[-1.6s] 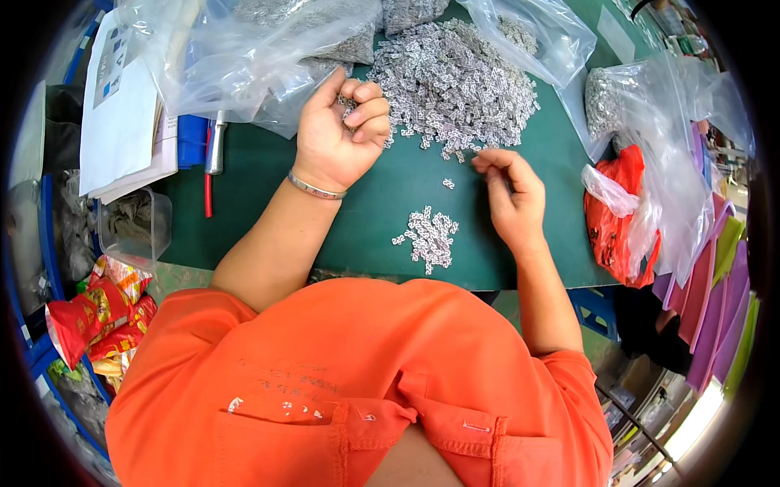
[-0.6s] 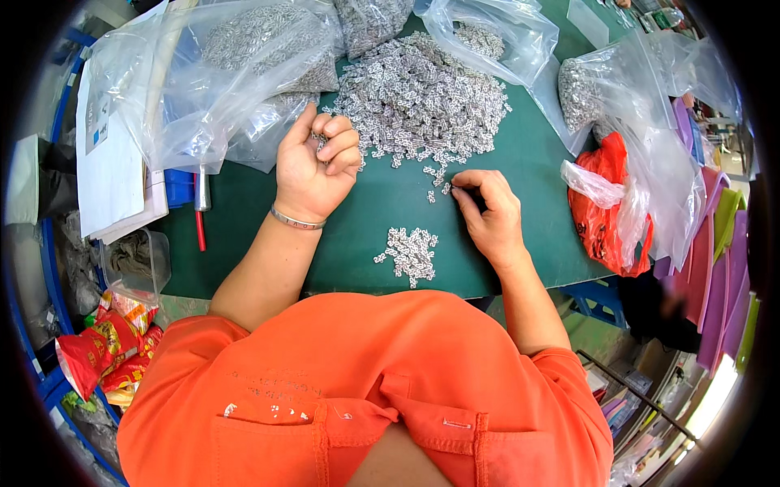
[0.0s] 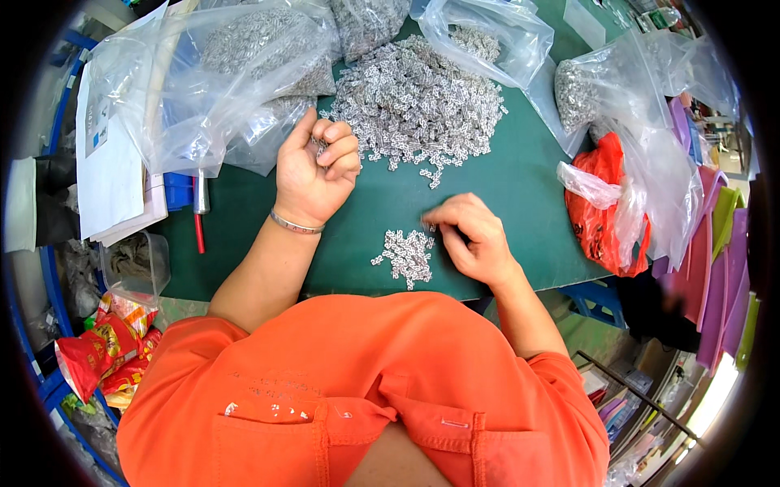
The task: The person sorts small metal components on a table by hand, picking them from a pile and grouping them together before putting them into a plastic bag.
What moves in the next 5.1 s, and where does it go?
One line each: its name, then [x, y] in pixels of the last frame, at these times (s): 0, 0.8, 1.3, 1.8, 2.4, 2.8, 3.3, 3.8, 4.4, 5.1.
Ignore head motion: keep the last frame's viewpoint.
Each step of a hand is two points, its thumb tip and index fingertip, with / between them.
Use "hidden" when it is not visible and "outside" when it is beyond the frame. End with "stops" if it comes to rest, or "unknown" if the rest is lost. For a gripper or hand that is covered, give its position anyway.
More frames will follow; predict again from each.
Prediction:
handful of small metal components: [318, 147] [322, 146] [321, 147] [326, 150] [381, 183] [357, 164] [354, 154] [353, 152] [349, 158] [357, 159]
left hand: [310, 111]/[313, 134] [314, 110]/[316, 133] [315, 111]/[317, 134] [319, 112]/[322, 135] [383, 141]/[407, 163] [358, 129]/[369, 150] [355, 119]/[366, 139] [353, 115]/[363, 135] [348, 119]/[361, 140] [357, 122]/[369, 143]
right hand: [448, 223]/[435, 215] [443, 222]/[441, 217] [434, 192]/[426, 182] [440, 176]/[436, 162] [443, 164]/[443, 155] [465, 175]/[468, 163] [461, 199]/[460, 194] [453, 206]/[453, 204] [471, 174]/[473, 171] [425, 160]/[422, 155]

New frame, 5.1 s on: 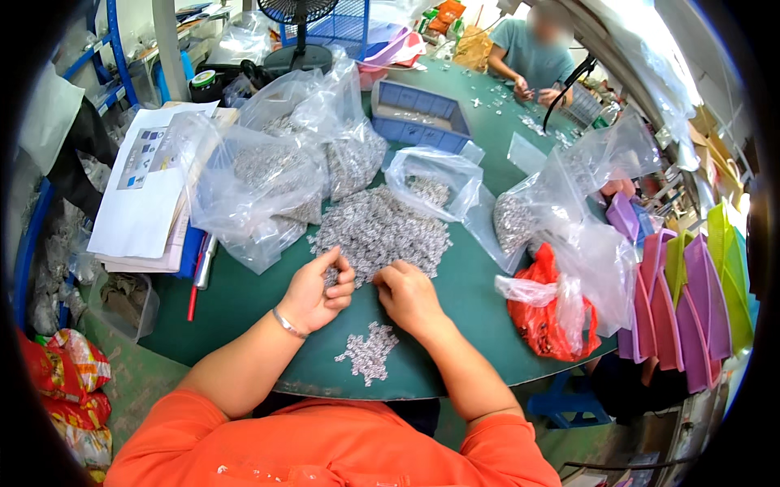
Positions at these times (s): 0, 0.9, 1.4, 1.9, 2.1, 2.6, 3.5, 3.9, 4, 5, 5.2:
handful of small metal components: [330, 276] [323, 278] [321, 287] [321, 286] [321, 286] [320, 286] [320, 285] [320, 284] [321, 283] [304, 272] [306, 273]
right hand: [383, 285]/[382, 280] [416, 283]/[403, 278] [411, 303]/[411, 293] [410, 299]/[409, 292] [429, 287]/[429, 281] [401, 293]/[401, 286] [397, 300]/[393, 292] [399, 291]/[398, 283] [405, 294]/[403, 289] [368, 309]/[361, 294] [361, 307]/[353, 293]

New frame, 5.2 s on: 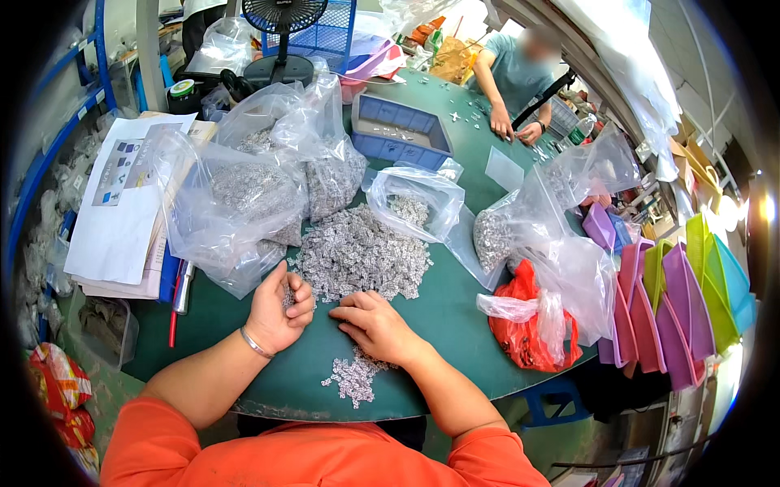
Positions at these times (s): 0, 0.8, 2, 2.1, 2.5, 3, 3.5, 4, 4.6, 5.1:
handful of small metal components: [288, 295] [285, 295] [290, 288] [289, 288] [289, 288] [319, 322] [292, 289] [291, 289] [272, 274] [274, 277]
left hand: [281, 261]/[290, 283] [283, 258]/[289, 283] [288, 256]/[295, 278] [287, 256]/[295, 278] [288, 256]/[294, 278] [320, 282]/[341, 309] [291, 258]/[299, 278] [291, 258]/[299, 277] [265, 239]/[278, 260] [268, 242]/[280, 263]
right hand: [345, 327]/[336, 314] [351, 318]/[346, 309] [371, 324]/[365, 314] [371, 324]/[365, 315] [370, 337]/[367, 331] [360, 305]/[359, 300] [361, 310]/[361, 300] [363, 320]/[361, 312] [355, 336]/[340, 329] [363, 304]/[346, 295]

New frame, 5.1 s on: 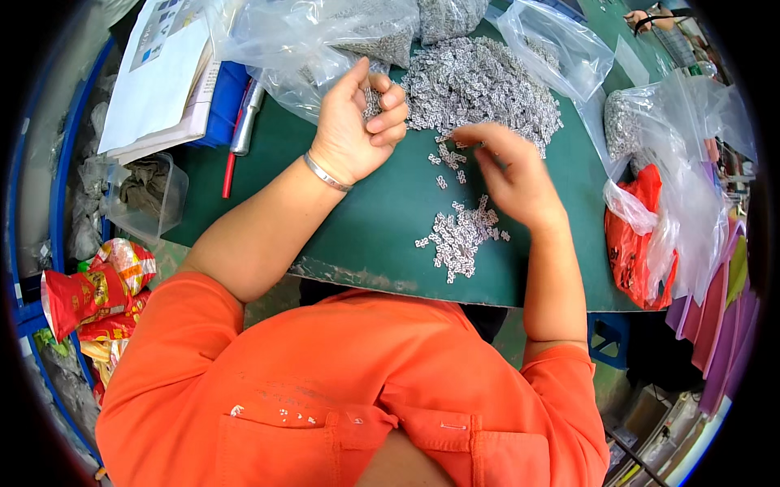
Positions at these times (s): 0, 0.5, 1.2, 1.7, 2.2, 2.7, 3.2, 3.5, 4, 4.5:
handful of small metal components: [370, 103] [375, 107] [377, 106] [378, 107] [388, 115] [406, 138] [410, 141] [415, 148] [389, 118] [390, 117]
small metal component: hidden hidden [459, 159] [480, 160] hidden hidden hidden hidden hidden hidden
left hand: [364, 61]/[381, 84] [370, 63]/[385, 87] [371, 64]/[387, 88] [371, 65]/[385, 88] [390, 74]/[407, 100] [418, 102]/[432, 130] [423, 103]/[431, 134] [428, 111]/[437, 145] [395, 84]/[401, 107] [395, 81]/[400, 103]
right hand: [482, 152]/[465, 137] [472, 199]/[474, 186] [470, 164]/[469, 153] [486, 167]/[487, 159] [472, 165]/[474, 152] [465, 161]/[470, 150] [481, 162]/[481, 149] [472, 157]/[469, 149] [457, 163]/[457, 152] [473, 161]/[473, 153]

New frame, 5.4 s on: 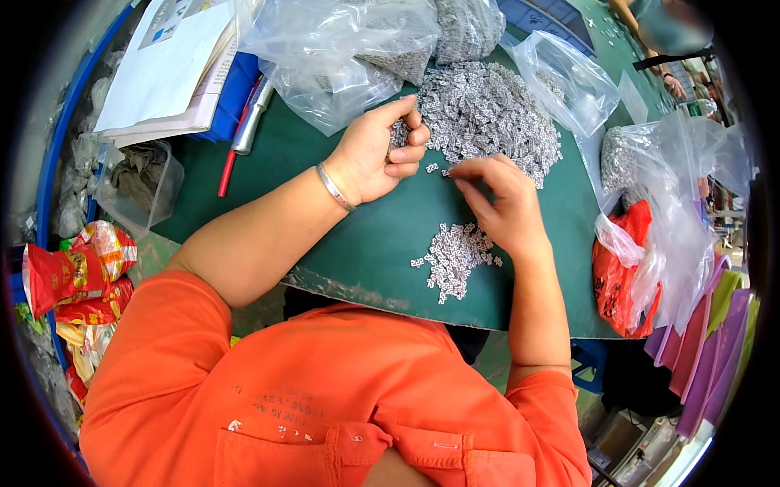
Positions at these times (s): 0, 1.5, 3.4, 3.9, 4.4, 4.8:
left hand: [408, 98]/[412, 120] [425, 112]/[432, 139] [404, 98]/[409, 119] unknown
right hand: [459, 189]/[458, 178] [474, 191]/[473, 182] [484, 186]/[480, 172] [467, 210]/[466, 201] [475, 211]/[475, 199] [472, 176]/[472, 167]

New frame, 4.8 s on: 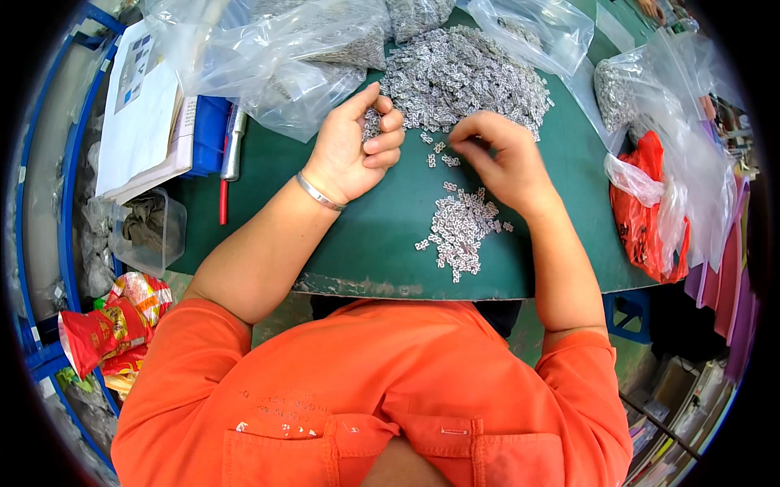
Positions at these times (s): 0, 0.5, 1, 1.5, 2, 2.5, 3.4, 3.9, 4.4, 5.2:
handful of small metal components: [370, 123] [370, 123] [407, 161] [377, 121] [371, 116] [354, 103] stops
left hand: [371, 85]/[382, 104] [371, 85]/[383, 104] [420, 114]/[436, 143] [377, 86]/[390, 104] [369, 79]/[383, 96] [343, 63]/[364, 79] [335, 63]/[359, 80] stops
right hand: [460, 145]/[457, 136] [472, 158]/[468, 146] [462, 141]/[464, 133] [460, 184]/[455, 173] [459, 158]/[454, 148] [445, 154]/[439, 149] [461, 153]/[454, 141] [443, 152]/[434, 144] [456, 182]/[450, 171] [461, 187]/[457, 178]

